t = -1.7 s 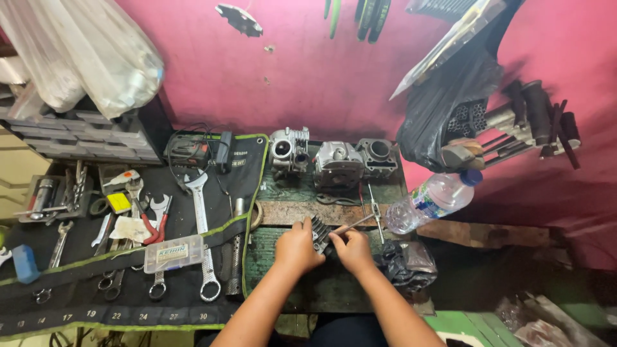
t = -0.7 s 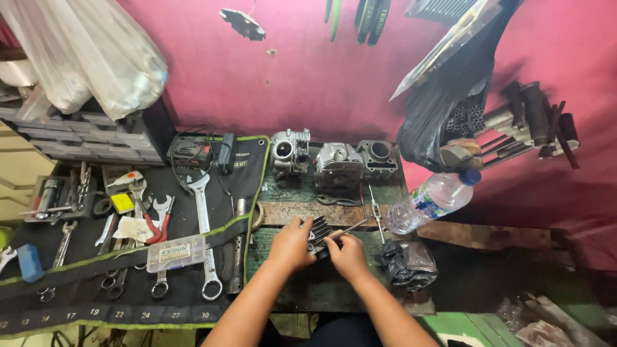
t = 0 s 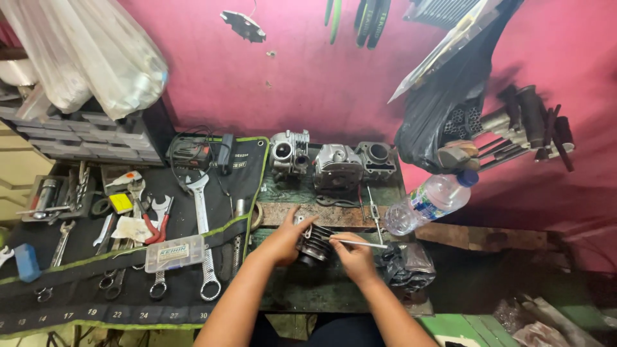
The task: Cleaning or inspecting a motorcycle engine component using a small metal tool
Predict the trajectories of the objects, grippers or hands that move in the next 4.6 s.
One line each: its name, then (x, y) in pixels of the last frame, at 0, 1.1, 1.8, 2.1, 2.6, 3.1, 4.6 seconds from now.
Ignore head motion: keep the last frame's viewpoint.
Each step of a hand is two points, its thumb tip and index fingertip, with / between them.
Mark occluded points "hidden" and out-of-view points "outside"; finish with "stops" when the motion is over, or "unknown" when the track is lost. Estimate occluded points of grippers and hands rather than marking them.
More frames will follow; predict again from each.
thin metal scraper tool: (357, 243) (338, 268) (317, 256) (325, 255) stops
left hand: (290, 250)/(316, 218) (310, 267)/(300, 213) stops
right hand: (331, 240)/(331, 240) (320, 257)/(316, 249) (299, 245)/(299, 242) (309, 245)/(305, 244) (305, 242)/(303, 241) stops

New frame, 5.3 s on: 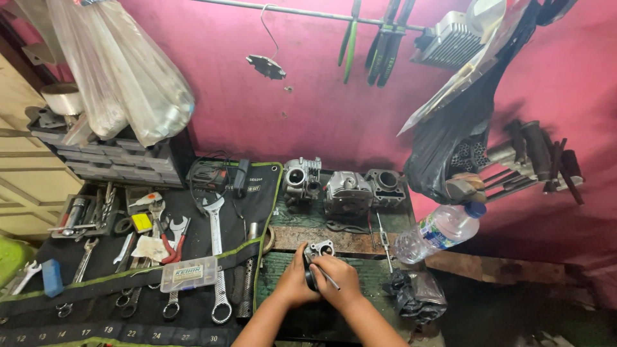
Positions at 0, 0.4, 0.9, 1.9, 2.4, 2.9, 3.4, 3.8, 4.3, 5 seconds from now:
right hand: (314, 267)/(312, 264) (315, 265)/(313, 261) (317, 266)/(315, 261) (320, 272)/(319, 274) (318, 272)/(316, 272) (320, 274)/(318, 275) (318, 270)/(315, 265) (321, 275)/(322, 278) (319, 277)/(319, 278) (316, 270)/(313, 268)

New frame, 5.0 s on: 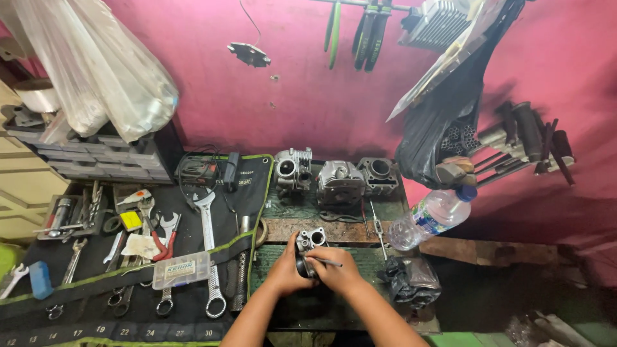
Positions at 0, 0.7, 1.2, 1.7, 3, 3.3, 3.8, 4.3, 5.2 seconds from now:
right hand: (309, 260)/(306, 258) (311, 264)/(312, 266) (311, 264)/(310, 265) (311, 260)/(310, 259) (315, 261)/(318, 268) (311, 262)/(312, 266) (312, 261)/(314, 265) (312, 262)/(315, 269) (308, 258)/(306, 257)

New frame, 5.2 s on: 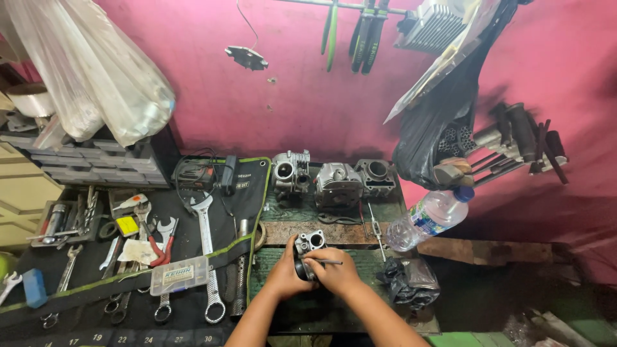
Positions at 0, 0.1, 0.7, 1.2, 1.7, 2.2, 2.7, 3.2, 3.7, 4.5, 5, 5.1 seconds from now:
left hand: (316, 285)/(296, 233) (317, 284)/(296, 233) (316, 286)/(296, 234) (316, 285)/(297, 234) (316, 286)/(297, 234) (316, 286)/(296, 234) (316, 286)/(296, 233) (316, 289)/(295, 232) (313, 285)/(311, 228) stops

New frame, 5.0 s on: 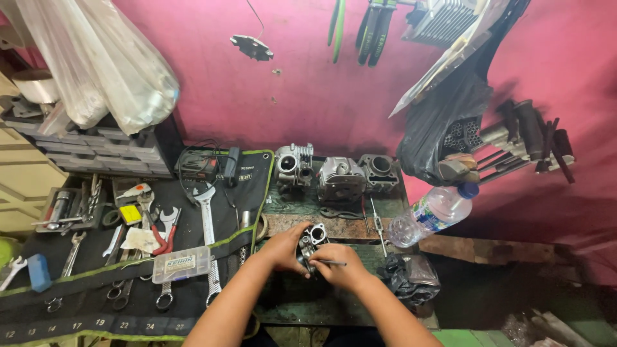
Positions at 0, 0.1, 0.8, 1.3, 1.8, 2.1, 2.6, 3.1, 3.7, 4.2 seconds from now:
right hand: (313, 263)/(312, 263) (314, 260)/(311, 259) (313, 259)/(309, 259) (317, 262)/(311, 261) (320, 263)/(312, 262) (315, 257)/(309, 255) (314, 261)/(308, 258) (319, 266)/(312, 265) (320, 267)/(313, 267) (321, 272)/(316, 274)

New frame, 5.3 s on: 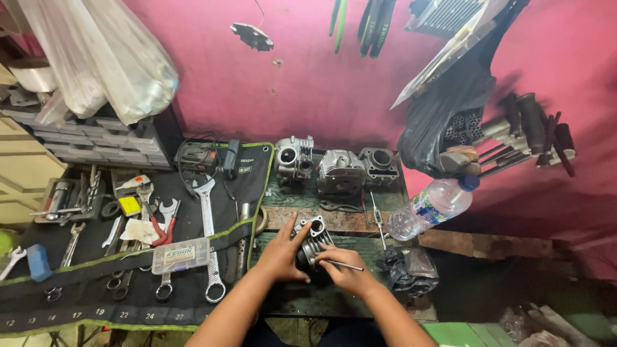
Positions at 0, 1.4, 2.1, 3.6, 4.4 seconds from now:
thin metal scraper tool: (341, 264) (340, 244) (341, 253) (333, 237) (330, 238)
left hand: (305, 283)/(310, 223) (318, 273)/(306, 212) (315, 270)/(309, 218) (315, 274)/(305, 218) (313, 277)/(306, 220)
right hand: (320, 263)/(317, 260) (319, 241)/(315, 236) (323, 252)/(318, 254) (318, 242)/(315, 243) (315, 244)/(311, 245)

